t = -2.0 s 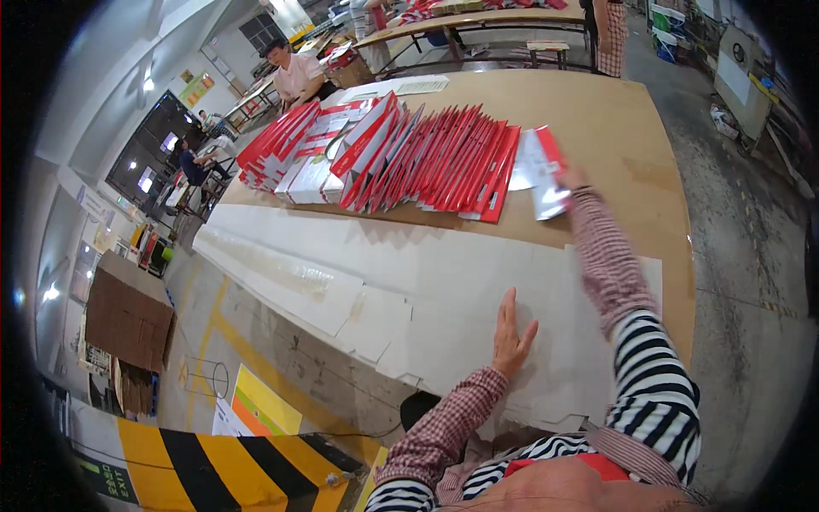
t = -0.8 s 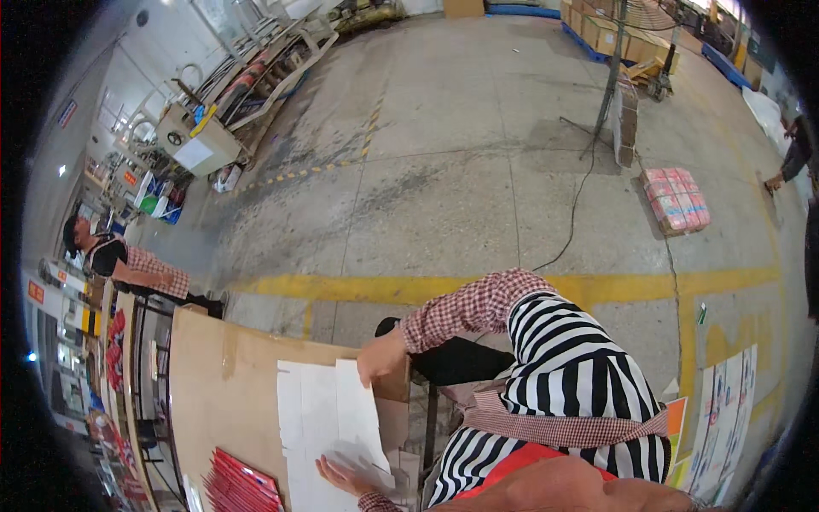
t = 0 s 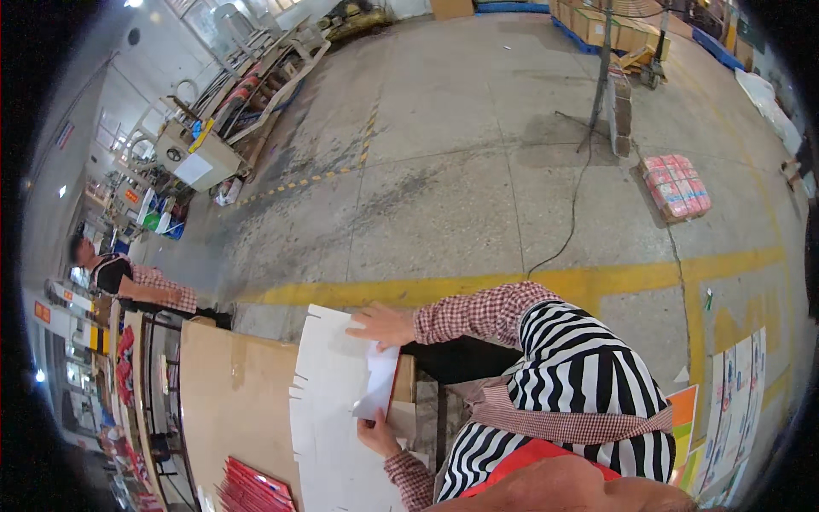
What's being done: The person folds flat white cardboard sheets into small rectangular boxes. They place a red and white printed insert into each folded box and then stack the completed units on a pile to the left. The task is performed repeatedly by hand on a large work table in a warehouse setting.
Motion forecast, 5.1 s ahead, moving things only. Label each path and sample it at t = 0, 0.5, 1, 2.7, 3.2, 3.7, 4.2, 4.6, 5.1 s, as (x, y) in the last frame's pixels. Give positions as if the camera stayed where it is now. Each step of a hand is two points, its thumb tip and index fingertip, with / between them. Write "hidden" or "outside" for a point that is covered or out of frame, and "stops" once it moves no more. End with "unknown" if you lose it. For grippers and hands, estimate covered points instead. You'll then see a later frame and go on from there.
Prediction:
red and white cardboard carton: (343, 378) (356, 364) hidden hidden hidden hidden (381, 345) (344, 345) (346, 424)
left hand: (376, 409)/(373, 409) (407, 436)/(384, 427) (405, 417)/(404, 416) (402, 442)/(400, 441) (395, 439)/(393, 438) (397, 380)/(394, 380) (451, 365)/(409, 365) (444, 375)/(398, 370) (424, 470)/(390, 470)
right hand: (374, 359)/(357, 336) (408, 379)/(382, 378) unknown

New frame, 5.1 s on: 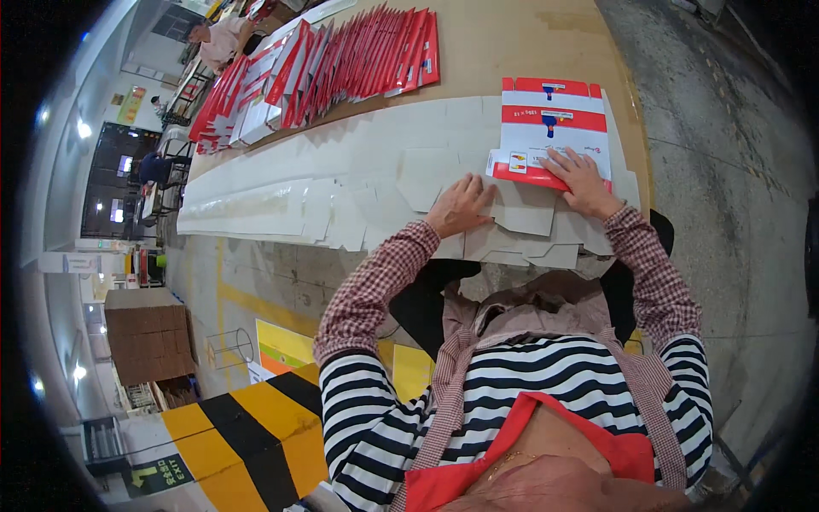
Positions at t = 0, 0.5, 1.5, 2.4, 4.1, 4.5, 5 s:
red and white cardboard carton: (550, 138) (550, 146) (544, 152) (546, 145) (445, 46) stops
red and white cardboard carton: hidden hidden hidden hidden (523, 193) (555, 192) (591, 167)
left hand: (490, 219)/(490, 182) (465, 181)/(462, 173) (415, 188)/(403, 189) (496, 198)/(484, 158) (468, 167)/(443, 148) (487, 160)/(476, 147) (541, 198)/(546, 160)
right hand: (566, 190)/(543, 160) (556, 201)/(554, 172) (488, 211)/(479, 187) (516, 209)/(509, 175) (475, 66)/(471, 54) (622, 277)/(601, 223) (669, 230)/(659, 216)

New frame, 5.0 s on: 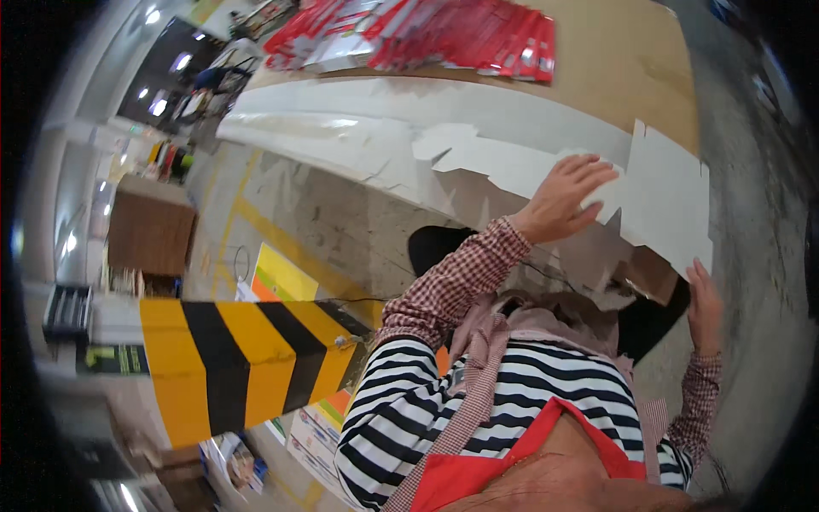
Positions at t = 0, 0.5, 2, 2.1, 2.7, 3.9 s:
red and white cardboard carton: (646, 198) (690, 232) (688, 227) (689, 224) (692, 231) (630, 157)
left hand: (596, 210)/(611, 177) (639, 256)/(640, 249) (616, 246)/(634, 231) (614, 243)/(631, 229) (640, 290)/(659, 247) (548, 204)/(573, 176)
right hand: (690, 284)/(686, 268) (694, 301)/(704, 282) (676, 260)/(679, 256) (675, 258)/(678, 254) (687, 281)/(703, 267) (625, 206)/(618, 167)

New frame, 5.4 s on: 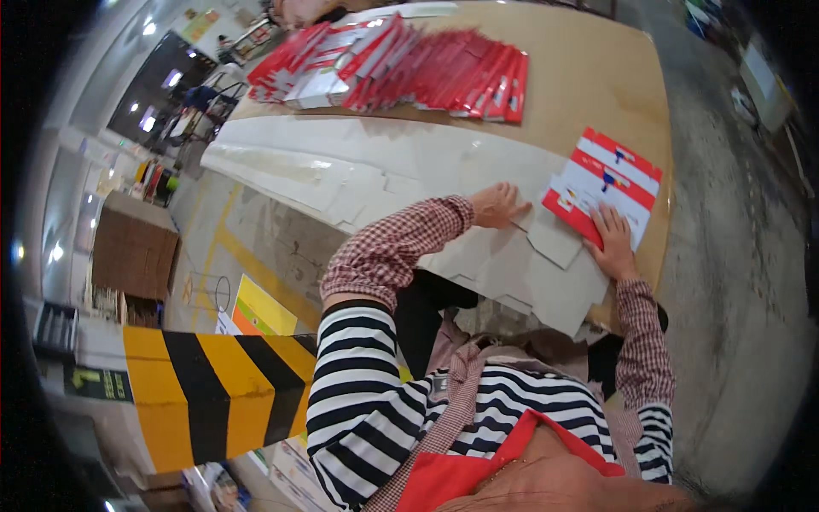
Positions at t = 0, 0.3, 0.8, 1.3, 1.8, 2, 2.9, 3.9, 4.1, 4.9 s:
red and white cardboard carton: (601, 192) (605, 191) (607, 186) (587, 205) (590, 207) (586, 206) (588, 208) (589, 209) (592, 192) (565, 91)
left hand: (510, 221)/(526, 201) (518, 198)/(523, 194) (506, 227)/(503, 219) (488, 213)/(478, 212) (464, 237)/(486, 219) (444, 229)/(465, 211) (520, 243)/(528, 192) (528, 216)/(536, 192) (525, 194)/(527, 169) (507, 195)/(494, 172)
right hand: (587, 242)/(594, 208) (591, 240)/(596, 206) (592, 253)/(601, 217) (563, 251)/(568, 232) (518, 234)/(519, 215) (514, 232)/(516, 217) (546, 251)/(538, 217) (611, 250)/(619, 236) (639, 237)/(630, 224) (582, 99)/(587, 89)

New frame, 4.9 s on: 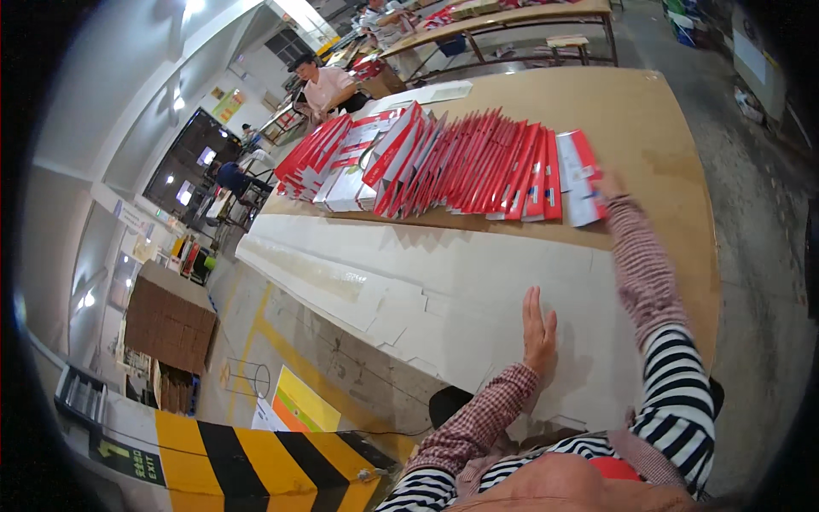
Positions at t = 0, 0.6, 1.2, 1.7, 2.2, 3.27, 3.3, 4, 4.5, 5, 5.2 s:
red and white cardboard carton: (580, 178) (551, 188) stops
red and white cardboard carton: (576, 339) (603, 355) (685, 354) (703, 361) (705, 361) (699, 376) (701, 372) (674, 349) (667, 347) (673, 351) (677, 346)
left hand: (544, 314)/(527, 291) (552, 307)/(547, 295) (631, 403)/(646, 383) (647, 415)/(670, 392) (621, 391)/(619, 377) (599, 410)/(613, 388) (601, 403)/(611, 383) (556, 400)/(575, 374) (522, 384)/(535, 359) (555, 360)/(545, 352) (606, 391)/(616, 359)
right hand: (598, 182)/(600, 169) (635, 425)/(619, 393) (708, 412)/(713, 394) (674, 407)/(686, 377) (668, 417)/(679, 383) (691, 399)/(703, 370) (689, 400)/(702, 372) (606, 402)/(606, 377) (603, 400)/(602, 379) (605, 404)/(604, 381) (617, 407)/(613, 378)

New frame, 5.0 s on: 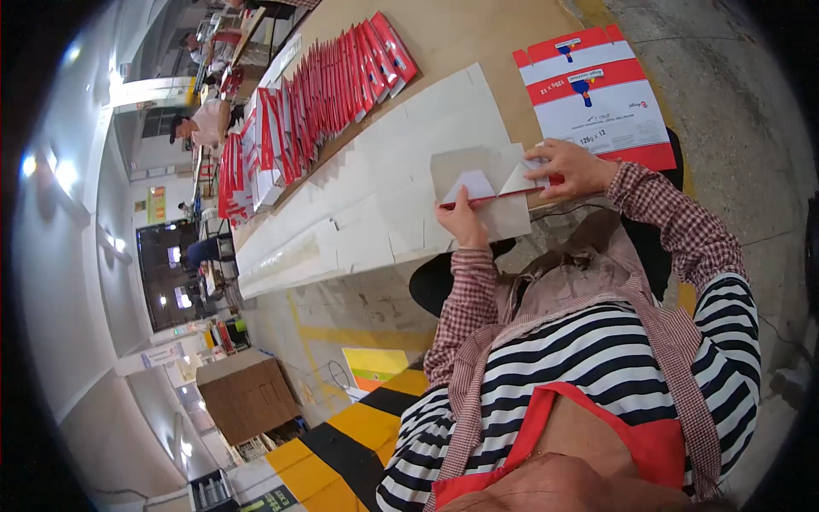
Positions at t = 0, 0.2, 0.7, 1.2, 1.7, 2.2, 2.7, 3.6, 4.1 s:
red and white cardboard carton: (591, 113) (590, 106) (590, 107) (607, 90) (479, 47) (406, 40) stops
red and white cardboard carton: hidden hidden hidden (448, 171) (448, 171) (446, 162) (602, 116) (630, 108) (626, 107)
left hand: (469, 183)/(459, 181) (541, 185)/(526, 150) (556, 179)/(533, 136) (566, 149)/(556, 116) (555, 241)/(532, 194) (534, 224)/(531, 195) (602, 219)/(608, 170) (583, 201)/(584, 165) (622, 212)/(621, 166)
right hand: (545, 198)/(530, 177) (564, 195)/(537, 169) (582, 185)/(566, 147) (620, 143)/(624, 120) outside (429, 55)/(416, 35) (696, 165)/(686, 142) (633, 179)/(623, 153) (689, 167)/(703, 142)

